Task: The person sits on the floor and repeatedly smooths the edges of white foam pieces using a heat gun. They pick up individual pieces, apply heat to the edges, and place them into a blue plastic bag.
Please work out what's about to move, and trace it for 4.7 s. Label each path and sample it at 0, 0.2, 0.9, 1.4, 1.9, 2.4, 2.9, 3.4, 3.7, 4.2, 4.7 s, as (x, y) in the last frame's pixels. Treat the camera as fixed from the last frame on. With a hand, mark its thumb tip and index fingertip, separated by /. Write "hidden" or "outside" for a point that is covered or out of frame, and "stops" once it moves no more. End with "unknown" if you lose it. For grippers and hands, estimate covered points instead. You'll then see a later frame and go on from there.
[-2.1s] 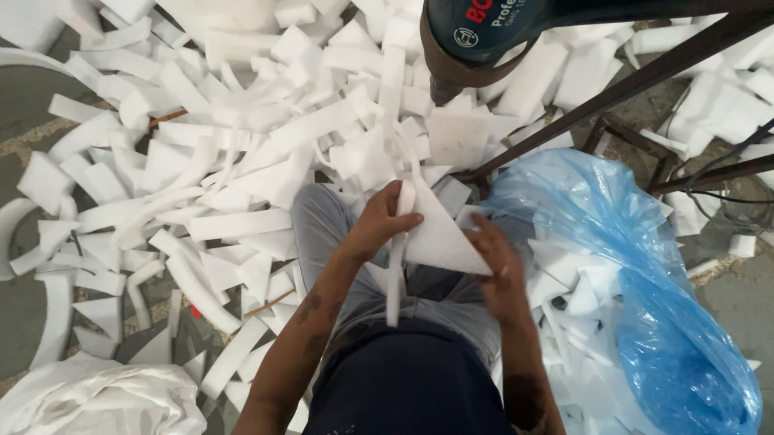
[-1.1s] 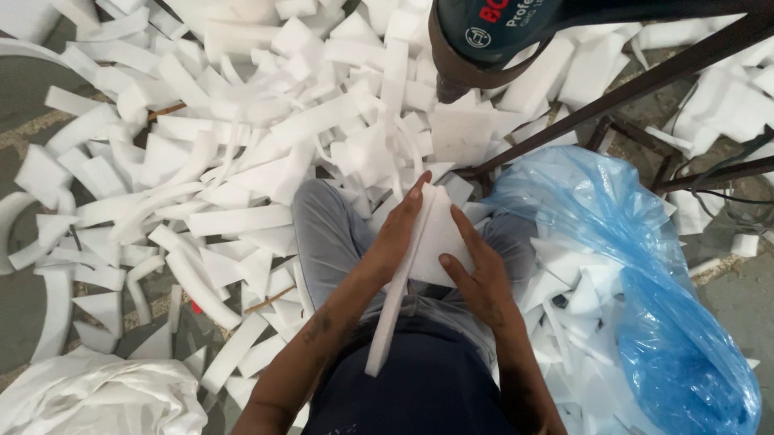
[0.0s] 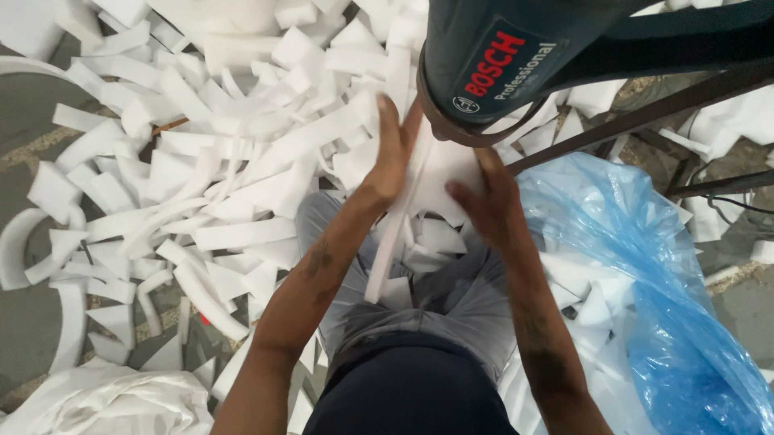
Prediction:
long white foam strip: (399, 208) (387, 255) (373, 252) (360, 262) (377, 260) (396, 260) (413, 272) (411, 275) (407, 260) (400, 208) (400, 268)
white foam triangle: (445, 181) (433, 227) (396, 273) (388, 287) (404, 295) (420, 301) (426, 313) (425, 314) (441, 306) (439, 249) (419, 301)
white foam triangle: hidden hidden hidden hidden (513, 273) (485, 248) (450, 253) (447, 253) (443, 234) (444, 180) (432, 238)
left hand: (387, 103)/(436, 86) (397, 185)/(427, 144) (392, 200)/(411, 219) (371, 215)/(387, 217) (390, 212)/(407, 212) (407, 209)/(421, 196) (424, 217)/(434, 187) (416, 214)/(432, 187) (390, 187)/(429, 165) (373, 113)/(437, 110) (399, 246)/(408, 183)
right hand: (444, 188)/(460, 137) (433, 247)/(456, 189) (419, 283)/(406, 261) (550, 273)/(571, 250) (505, 286)/(526, 266) (502, 246)/(510, 213) (460, 249)/(467, 209) (455, 249)/(464, 210) (447, 223)/(458, 188) (457, 168)/(464, 143) (436, 255)/(446, 209)

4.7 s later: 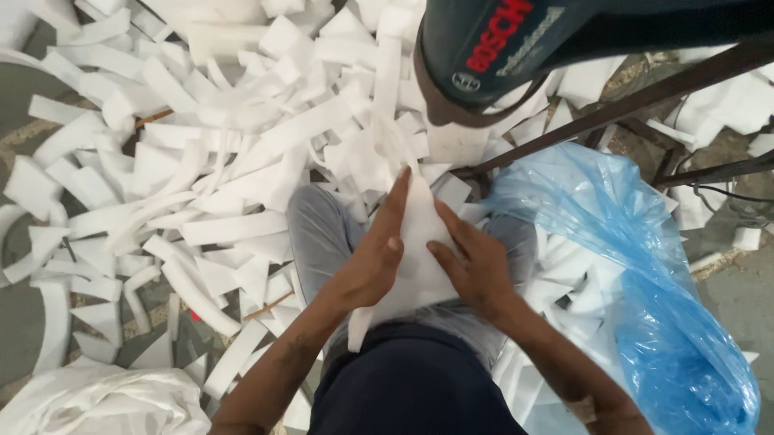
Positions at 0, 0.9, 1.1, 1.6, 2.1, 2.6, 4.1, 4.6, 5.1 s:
long white foam strip: (394, 260) (437, 178) (449, 201) (480, 249) (459, 254) (460, 232) (454, 249) (452, 257) (468, 247)
white foam triangle: (414, 292) (417, 207) (412, 222) (436, 254) (432, 258) (429, 238) (424, 258) (424, 259) (438, 254)
white foam triangle: (426, 230) (405, 152) (422, 163) (466, 220) (452, 214) (442, 189) hidden hidden hidden
left hand: (393, 238)/(401, 174) (408, 213)/(411, 206) (401, 222)/(404, 211) (430, 255)/(426, 211) (429, 258)/(437, 213) (423, 226)/(430, 186) (397, 240)/(413, 238) (415, 255)/(421, 215) (430, 258)/(441, 215)
right hand: (429, 246)/(439, 201) (425, 253)/(408, 259) (471, 233)/(464, 227) (494, 214)/(507, 176) (473, 217)/(465, 181) (477, 187)/(453, 162) (462, 205)/(433, 201) (461, 235)/(469, 191) (481, 224)/(487, 182)

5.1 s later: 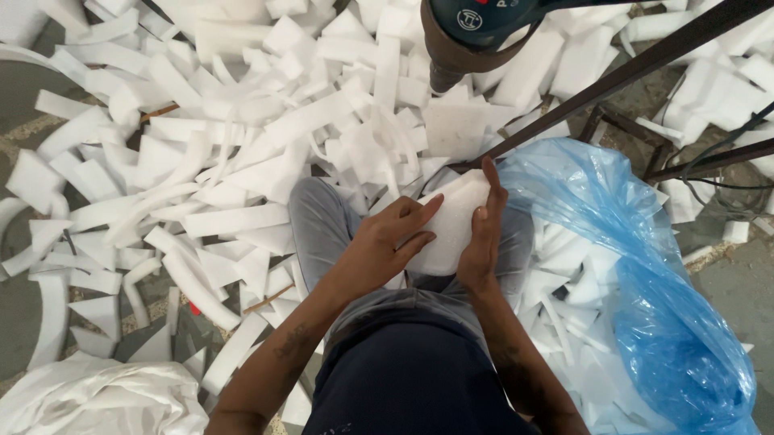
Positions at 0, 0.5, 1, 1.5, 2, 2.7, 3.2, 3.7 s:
long white foam strip: (467, 230) (451, 207) (441, 141) (457, 221) (440, 217) (446, 222) (435, 223) (447, 213)
white foam triangle: (438, 237) (421, 214) (408, 146) (432, 222) (415, 221) (420, 228) (413, 230) (417, 220)
left hand: (431, 240)/(441, 197) (414, 203)/(421, 166) (404, 128)/(407, 87) (430, 228)/(439, 193) (415, 212)/(406, 183) (430, 224)/(426, 210) (425, 203)/(419, 208) (426, 215)/(425, 200)
right hand: (479, 208)/(485, 168) (465, 166)/(446, 141) (462, 100)/(443, 78) (471, 203)/(477, 161) (457, 228)/(458, 197) (433, 249)/(448, 213) (424, 240)/(437, 202) (449, 230)/(455, 190)

